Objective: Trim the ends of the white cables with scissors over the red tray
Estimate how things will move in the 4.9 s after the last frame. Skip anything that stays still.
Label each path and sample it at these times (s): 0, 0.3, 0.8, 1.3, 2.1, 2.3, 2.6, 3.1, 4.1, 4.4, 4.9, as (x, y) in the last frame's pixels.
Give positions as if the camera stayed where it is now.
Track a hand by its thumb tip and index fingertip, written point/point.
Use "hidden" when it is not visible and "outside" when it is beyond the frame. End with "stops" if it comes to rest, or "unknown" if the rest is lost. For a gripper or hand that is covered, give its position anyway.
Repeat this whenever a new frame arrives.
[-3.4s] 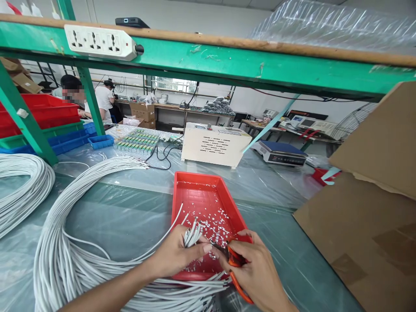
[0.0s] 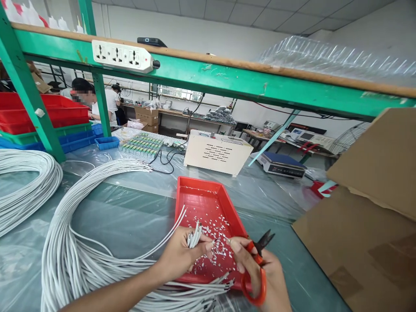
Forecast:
orange-handled scissors: (255, 258) (235, 241) (243, 242) (236, 256) (237, 262) (236, 262) (234, 263) (234, 265) (236, 266) (228, 257) (229, 255)
bunch of white cables: (193, 238) (196, 238) (191, 232) (194, 236) (192, 239) (193, 239) (192, 238) (192, 240) (190, 236) (191, 242) (194, 248)
left hand: (216, 244)/(216, 253) (215, 252)/(214, 244) (208, 234)/(206, 241) (212, 238)/(212, 239) (216, 244)/(216, 245) (216, 243)/(219, 252) (218, 248)/(212, 251) (215, 247)/(212, 251) (206, 238)/(204, 244) (205, 239)/(200, 252) (204, 241)/(198, 255)
right hand: (232, 245)/(235, 261) (237, 238)/(235, 246) (227, 232)/(230, 240) (222, 249)/(243, 263) (220, 254)/(245, 273) (222, 254)/(245, 273) (222, 256)/(243, 276) (225, 254)/(241, 276) (214, 252)/(218, 262) (209, 247)/(210, 241) (209, 246)/(211, 242)

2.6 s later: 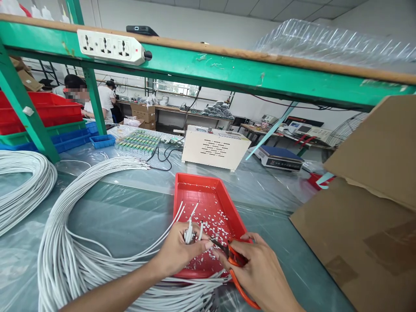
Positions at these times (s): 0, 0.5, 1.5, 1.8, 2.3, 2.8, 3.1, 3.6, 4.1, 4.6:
orange-handled scissors: (231, 258) (231, 260) (234, 261) (226, 252) (226, 251) (226, 247) (225, 247) (226, 255) (226, 257) (225, 259)
bunch of white cables: (188, 235) (189, 237) (188, 233) (189, 239) (191, 245) (190, 240) (188, 233) (185, 231) (188, 233) (186, 239)
left hand: (215, 244)/(209, 247) (212, 243)/(209, 248) (203, 234)/(202, 241) (202, 236)/(197, 249) (201, 237)/(196, 252) (203, 237)/(207, 245) (203, 231)/(204, 242) (207, 237)/(205, 246) (207, 237)/(209, 248) (204, 240)/(202, 250)
right hand: (219, 252)/(241, 270) (222, 249)/(239, 270) (212, 248)/(216, 258) (206, 243)/(208, 238) (206, 242)/(208, 238) (209, 238)/(212, 236) (207, 238)/(209, 236) (215, 248)/(232, 264) (211, 248)/(233, 266) (210, 254)/(232, 272)

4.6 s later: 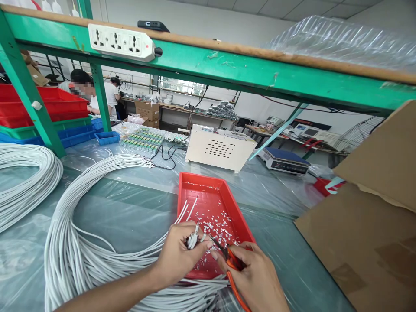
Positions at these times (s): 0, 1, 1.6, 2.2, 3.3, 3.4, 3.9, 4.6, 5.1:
orange-handled scissors: (231, 261) (232, 262) (234, 256) (232, 252) (242, 268) (244, 265) (241, 259) (233, 263) (237, 237)
bunch of white cables: (192, 239) (197, 241) (192, 239) (194, 244) (199, 252) (200, 256) (202, 252) (197, 262) (193, 236)
left hand: (211, 240)/(209, 251) (210, 240)/(212, 251) (208, 236)/(207, 244) (208, 239)/(209, 245) (213, 256)/(219, 263) (212, 259)/(220, 267) (212, 253)/(223, 256) (201, 258)/(220, 250) (215, 239)/(215, 245)
right hand: (216, 255)/(239, 275) (221, 249)/(235, 272) (212, 246)/(214, 240) (209, 246)/(215, 241) (228, 259)/(238, 273) (221, 258)/(234, 271) (222, 254)/(226, 261) (218, 266)/(222, 278) (227, 230)/(226, 235)

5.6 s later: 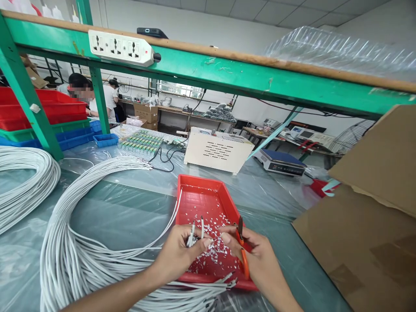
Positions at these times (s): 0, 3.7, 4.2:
orange-handled scissors: (242, 245) (252, 286) (237, 266)
bunch of white cables: (192, 237) (196, 251) (192, 252)
left hand: (214, 242)/(212, 247) (215, 252)/(217, 259) (207, 250)/(215, 250)
right hand: (223, 238)/(221, 234) (226, 271)/(227, 266) (218, 251)/(216, 256)

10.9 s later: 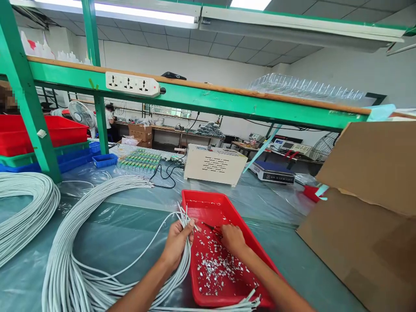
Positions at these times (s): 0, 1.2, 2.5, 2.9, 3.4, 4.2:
orange-handled scissors: (218, 231) (239, 268) (255, 250) (249, 247) (247, 246) (246, 251)
bunch of white cables: (185, 227) (202, 237) (207, 246) (210, 254) (209, 254) (213, 255)
left hand: (196, 220)/(199, 225) (216, 234)/(214, 250) (228, 251)/(225, 258) (228, 255)/(228, 260) (227, 258)/(225, 245) (229, 260)/(229, 252)
right hand: (219, 233)/(219, 228) (225, 257)/(225, 264) (234, 249)/(233, 246) (234, 243)/(239, 253) (231, 242)/(238, 254) (232, 249)/(240, 259)

